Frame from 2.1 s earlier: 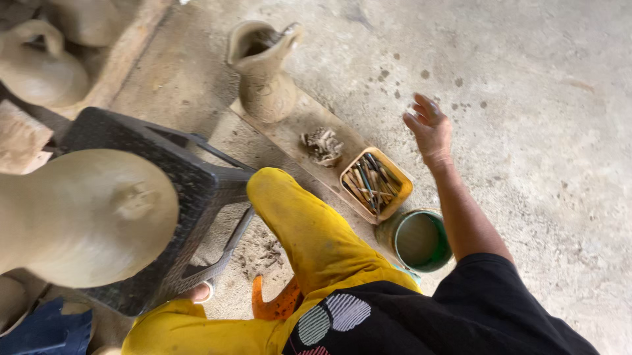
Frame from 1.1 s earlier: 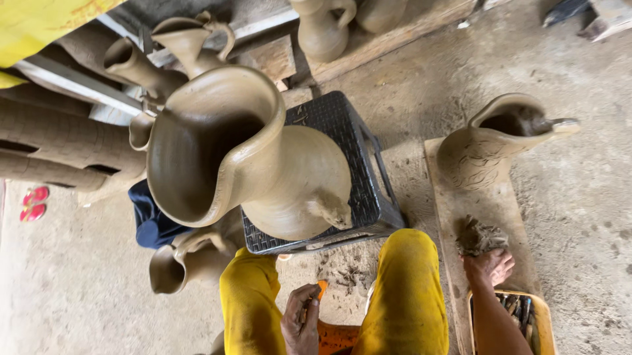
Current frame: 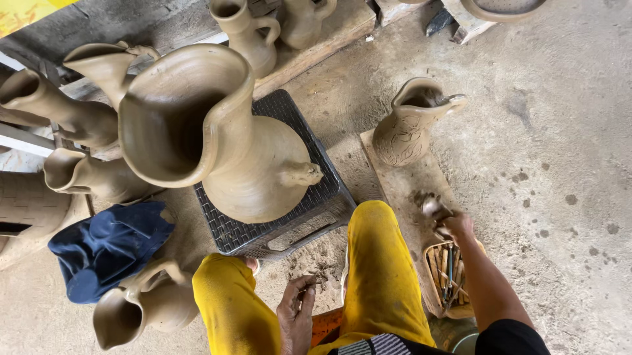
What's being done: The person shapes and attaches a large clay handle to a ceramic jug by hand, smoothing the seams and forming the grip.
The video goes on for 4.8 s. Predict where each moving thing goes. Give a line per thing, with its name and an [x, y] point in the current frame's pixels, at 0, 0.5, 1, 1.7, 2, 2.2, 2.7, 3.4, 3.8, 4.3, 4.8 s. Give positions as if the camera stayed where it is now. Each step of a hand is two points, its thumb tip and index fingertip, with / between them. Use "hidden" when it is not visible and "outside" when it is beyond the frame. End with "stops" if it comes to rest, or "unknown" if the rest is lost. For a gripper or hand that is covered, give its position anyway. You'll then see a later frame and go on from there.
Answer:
lump of wet clay: [434, 210] [435, 219] [437, 228] [355, 249] [332, 252] [328, 256] [300, 271] [286, 328] [261, 345] outside outside
left hand: [309, 289]/[313, 280] [315, 293]/[317, 281] [384, 276]/[363, 234] [331, 260]/[351, 232] [313, 267]/[333, 239] [313, 271]/[330, 245] [291, 268]/[298, 244] [267, 302]/[264, 250] [283, 308]/[276, 262] outside/[274, 277] [268, 331]/[274, 282]
right hand: [437, 214]/[439, 214] [442, 217]/[449, 221] [420, 250]/[423, 207] [407, 221]/[449, 233] [426, 225]/[444, 230] [430, 221]/[443, 228] [428, 208]/[433, 212] [315, 323]/[311, 249] [307, 316]/[297, 284] [301, 335]/[315, 274] outside/[306, 301]

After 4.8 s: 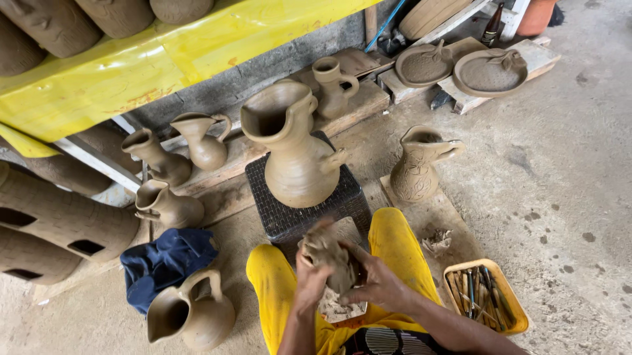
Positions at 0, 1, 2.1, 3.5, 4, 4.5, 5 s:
lump of wet clay: [328, 258] [304, 260] [311, 248] [296, 248] [295, 249] [261, 249] [274, 264]
left hand: [314, 253]/[317, 223] [307, 268]/[302, 242] [298, 257]/[300, 248] [286, 260]/[287, 254] [285, 259]/[286, 250] [243, 267]/[249, 246] [277, 269]/[265, 253]
right hand: [344, 301]/[340, 239] [336, 297]/[327, 244] [334, 265]/[335, 243] [326, 273]/[320, 259] [328, 271]/[321, 259] [338, 253]/[335, 246] [329, 282]/[327, 272]

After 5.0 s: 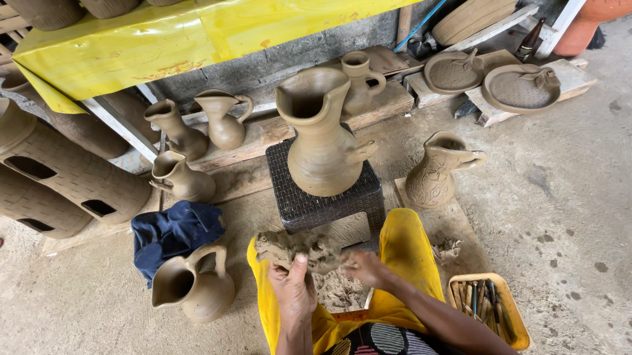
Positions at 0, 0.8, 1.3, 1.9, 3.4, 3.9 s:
lump of wet clay: [297, 250] [324, 233] [324, 228] [360, 238] [374, 235] [360, 233]
left hand: [301, 257]/[289, 238] [358, 253]/[295, 216] [354, 252]/[318, 215] [384, 266]/[362, 229] [391, 265]/[370, 238] [391, 270]/[376, 230]
right hand: [342, 276]/[340, 266] [353, 263]/[347, 253] [355, 273]/[354, 241] [344, 237]/[342, 214] [375, 239]/[375, 167] [336, 241]/[338, 216]

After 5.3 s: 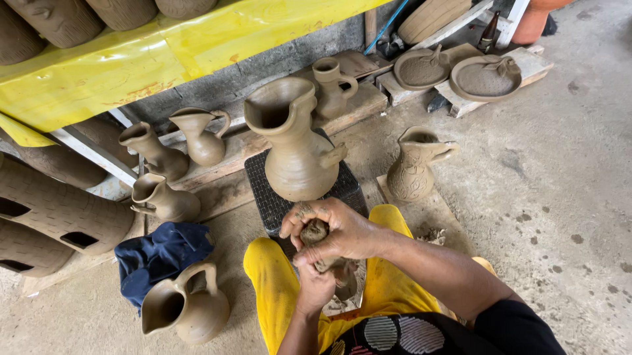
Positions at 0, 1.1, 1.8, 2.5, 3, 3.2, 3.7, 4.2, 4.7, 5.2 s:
lump of wet clay: [327, 251] [330, 221] [334, 222] [337, 238] [338, 243] [339, 242] [342, 236] [347, 222] [342, 210] [347, 211]
left hand: [350, 259]/[324, 226] [361, 258]/[344, 235] [362, 262]/[347, 247] [365, 262]/[319, 222] [356, 246]/[343, 223] [356, 256]/[343, 226] [371, 267]/[352, 226] [371, 267]/[350, 224] [361, 242]/[342, 222] [354, 238]/[323, 216]
right hand: [298, 263]/[288, 234] [331, 246]/[307, 176] [328, 245]/[308, 182] [304, 226]/[301, 197] [302, 234]/[292, 221] [301, 229]/[292, 215] [308, 212]/[299, 199] [321, 183]/[312, 173] [321, 225]/[329, 163] [335, 196]/[336, 175]

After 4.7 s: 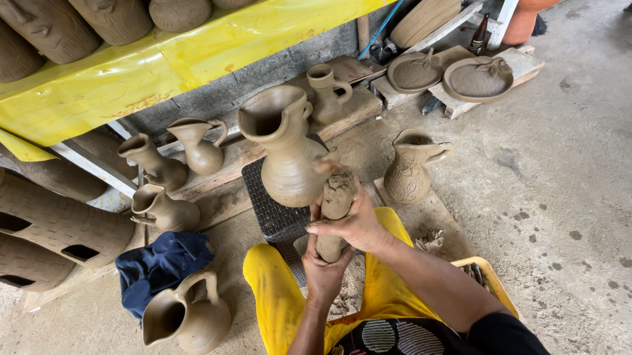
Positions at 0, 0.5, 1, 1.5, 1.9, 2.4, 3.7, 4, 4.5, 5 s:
large clay jug with wide spout: [286, 147] [286, 147] [286, 147] [283, 147] [279, 148] [281, 148] [277, 153] stops
lump of wet clay: [334, 215] [338, 216] [369, 214] [384, 214] [351, 219] [346, 219] [341, 213] [338, 226] [350, 216] [338, 215]
left hand: [354, 246]/[335, 228] [348, 242]/[316, 222] [346, 246]/[316, 215] [272, 199]/[257, 196] [265, 192]/[251, 192] [266, 190]/[256, 186] [252, 182]/[252, 176] [253, 185]/[255, 178] [247, 208]/[236, 204] [360, 250]/[332, 222]
right hand: [311, 230]/[318, 169] [324, 202]/[325, 181] [365, 186]/[365, 183] [358, 186]/[354, 160] [330, 196]/[334, 178] [325, 208]/[326, 183] [323, 199]/[324, 163] [321, 208]/[326, 172] [330, 199]/[329, 192] [351, 178]/[320, 165]

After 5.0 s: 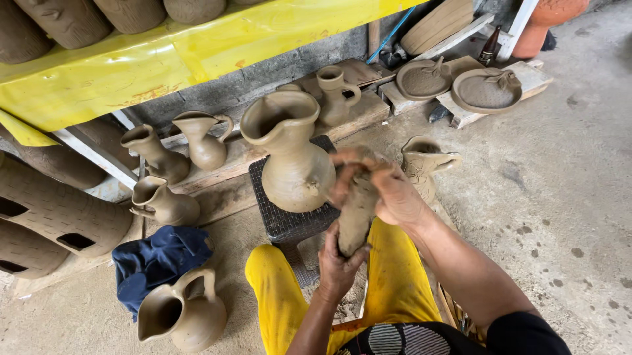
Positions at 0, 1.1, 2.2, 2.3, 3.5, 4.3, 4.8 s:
lump of wet clay: [357, 212] [365, 213] [359, 235] [363, 233] [350, 122] [318, 133] [321, 137]
left hand: [371, 248]/[344, 218] [391, 264]/[374, 231] [382, 264]/[378, 230] [378, 266]/[369, 220] [341, 196]/[292, 174] [332, 183]/[304, 165] [339, 171]/[308, 159]
right hand: [384, 176]/[349, 160] [351, 198]/[333, 160] [342, 221]/[328, 204] [345, 211]/[331, 196] [337, 50]/[345, 35] [302, 64]/[309, 55] [295, 86]/[302, 72]

